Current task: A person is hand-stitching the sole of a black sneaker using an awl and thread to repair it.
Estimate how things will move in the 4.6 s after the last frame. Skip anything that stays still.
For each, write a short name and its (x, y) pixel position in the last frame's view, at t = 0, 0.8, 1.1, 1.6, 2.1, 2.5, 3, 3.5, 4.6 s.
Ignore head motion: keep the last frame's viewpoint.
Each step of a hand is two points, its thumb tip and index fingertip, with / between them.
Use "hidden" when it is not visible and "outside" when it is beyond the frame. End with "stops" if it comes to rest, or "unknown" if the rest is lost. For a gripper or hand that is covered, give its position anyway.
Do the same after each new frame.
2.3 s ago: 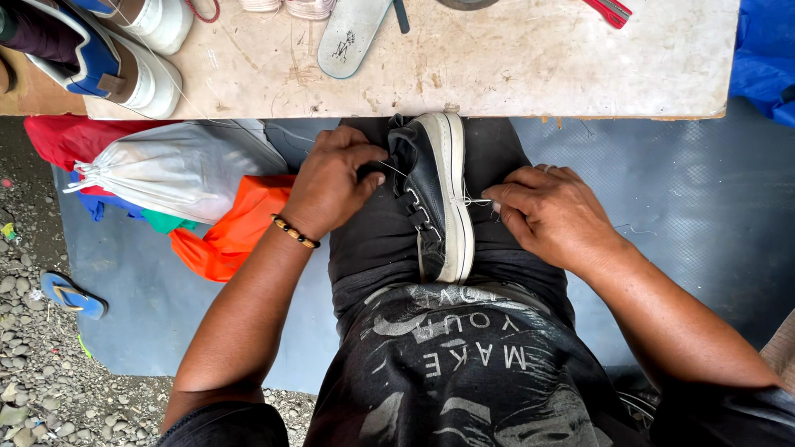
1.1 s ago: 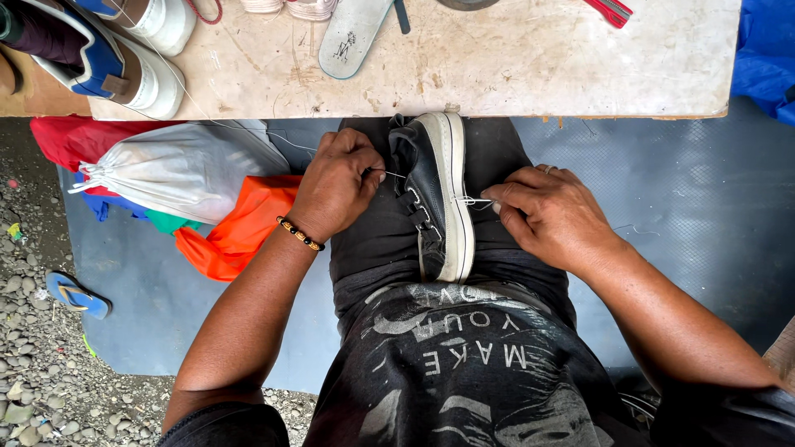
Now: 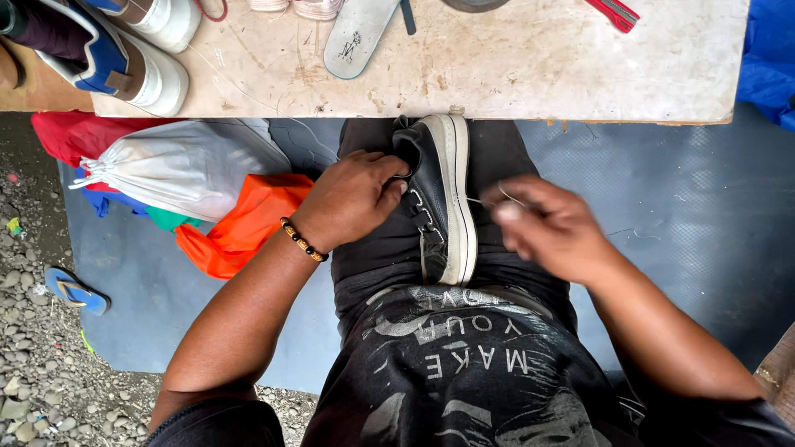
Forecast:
black sneaker with white sole: (441, 199) (440, 201) (445, 202) (430, 177) stops
stitching awl: (507, 209) (549, 181) (529, 199) (497, 215) (502, 199) (472, 203) (477, 198) (476, 191) (479, 202)
white stitching thread: (475, 200) (489, 191) (487, 196) (470, 181) (342, 158) stops
left hand: (408, 184)/(409, 176) (417, 176)/(415, 166) (439, 200)/(422, 199) (428, 176)/(425, 167) (434, 197)/(423, 185) (429, 194)/(419, 185) (429, 195)/(417, 187) (427, 193)/(417, 182) (427, 195)/(421, 181)
right hand: (504, 212)/(491, 199) (518, 186)/(522, 180) (505, 211)/(510, 191) (483, 227)/(484, 203) (501, 214)/(479, 200) (479, 210)/(461, 189) (486, 207)/(472, 195) (483, 200)/(471, 183) (484, 212)/(465, 188)

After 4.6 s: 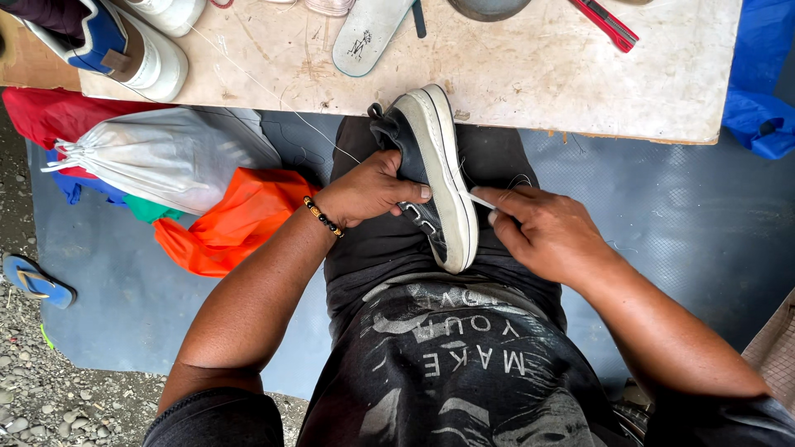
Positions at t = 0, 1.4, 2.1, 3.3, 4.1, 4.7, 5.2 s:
black sneaker with white sole: (431, 178) (431, 178) (430, 177) (432, 177) (431, 180) (457, 216) (452, 209)
stitching awl: (487, 204) (491, 190) (479, 203) (469, 196) (477, 207) (483, 216) (482, 204)
white stitching thread: (344, 150) (343, 155) (343, 151) (350, 153) (348, 155) (353, 162) (375, 186)
left hand: (432, 195)/(426, 181) (431, 196)/(424, 183) (430, 195)/(422, 184) (434, 196)/(432, 186) (427, 197)/(423, 187) (445, 179)/(428, 184) (343, 173)/(322, 165)
right hand: (491, 214)/(473, 190) (505, 206)/(478, 170) (484, 212)/(464, 188) (484, 205)/(464, 190) (458, 203)/(460, 195) (489, 226)/(485, 215) (484, 210)/(492, 211)

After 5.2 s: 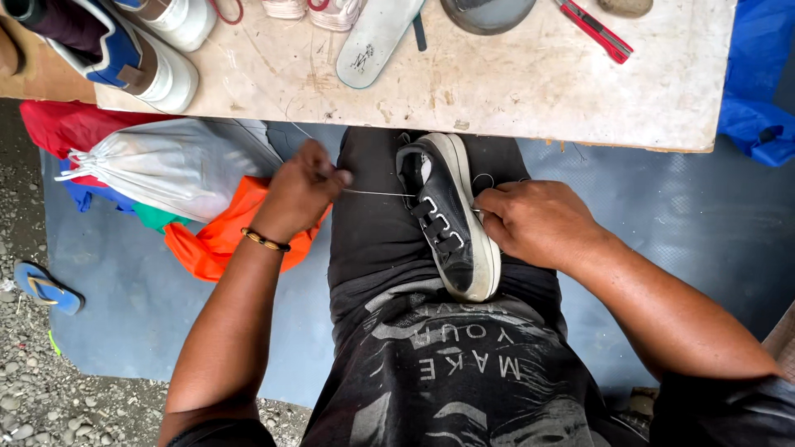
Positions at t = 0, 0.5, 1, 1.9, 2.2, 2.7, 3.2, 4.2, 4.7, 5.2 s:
black sneaker with white sole: (452, 216) (460, 218) (469, 207) (463, 211) (463, 215) (464, 213) (462, 216) (460, 216) (465, 218) (467, 215)
stitching awl: (481, 211) (485, 219) (497, 214) (493, 217) (491, 217) (494, 216) (494, 223) (491, 218) (495, 222) (512, 220)
white stitching thread: (378, 194) (360, 185) (356, 178) (348, 166) (351, 165) (352, 163) (364, 178) (402, 170) (348, 165) (355, 163)
left hand: (346, 181)/(326, 173) (455, 193)/(450, 178) (442, 190)/(444, 184) (428, 172)/(444, 170) (430, 198)/(450, 195) (425, 200)/(448, 197) (421, 230)/(431, 224) (357, 144)/(361, 153) (430, 193)/(450, 188) (427, 204)/(452, 201)
right hand: (483, 217)/(491, 218) (484, 224)/(491, 223) (500, 217)/(501, 216) (495, 220)/(497, 218) (489, 222)/(492, 216) (495, 218)/(493, 210) (497, 229)/(495, 218) (495, 223)/(493, 214) (499, 222)/(497, 217) (498, 221)/(518, 222)

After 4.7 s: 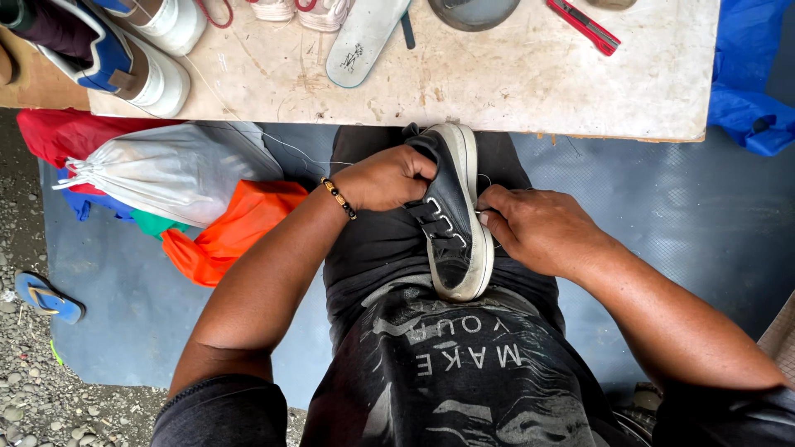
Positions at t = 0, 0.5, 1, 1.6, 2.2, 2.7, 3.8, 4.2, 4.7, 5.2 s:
stitching awl: (483, 212) (500, 210) (539, 198) (498, 209) (513, 233) (526, 195) (495, 207) (498, 214) (492, 202) (493, 212)
white stitching thread: (338, 163) (344, 160) (503, 204) (403, 171) (496, 205) (403, 190) (395, 180) stops
left hand: (421, 188)/(440, 182) (418, 199)/(442, 195) (432, 185)/(433, 182) (381, 158)/(381, 145) (407, 188)/(402, 180) (386, 187)/(381, 186) (373, 184)/(372, 187) (379, 168)/(370, 180) (384, 163)/(381, 169) (384, 161)/(379, 163)
right hand: (486, 212)/(485, 208) (486, 212)/(506, 212) (550, 205)/(552, 231) (503, 210)/(489, 204) (518, 240)/(505, 233) (532, 213)/(521, 198) (503, 210)/(494, 203) (501, 218)/(489, 212) (500, 208)/(492, 196) (500, 215)/(484, 210)

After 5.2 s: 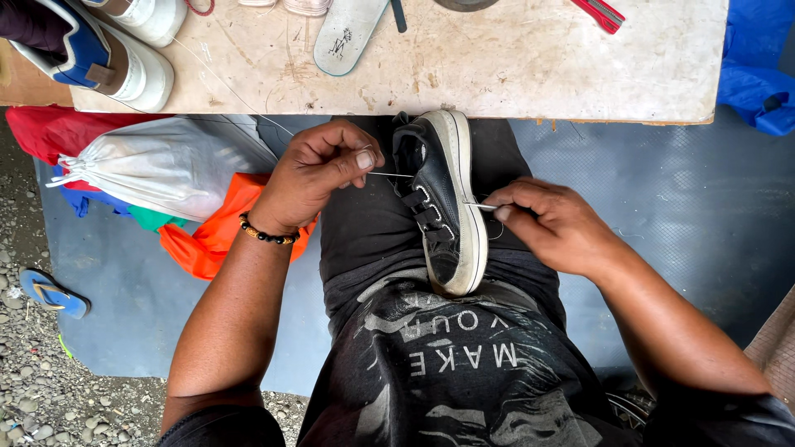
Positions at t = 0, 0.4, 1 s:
left hand: (375, 158)/(370, 160) (388, 163)/(387, 161) (392, 166)/(390, 164)
right hand: (497, 210)/(482, 205) (503, 211)/(491, 198) (502, 227)/(484, 212)

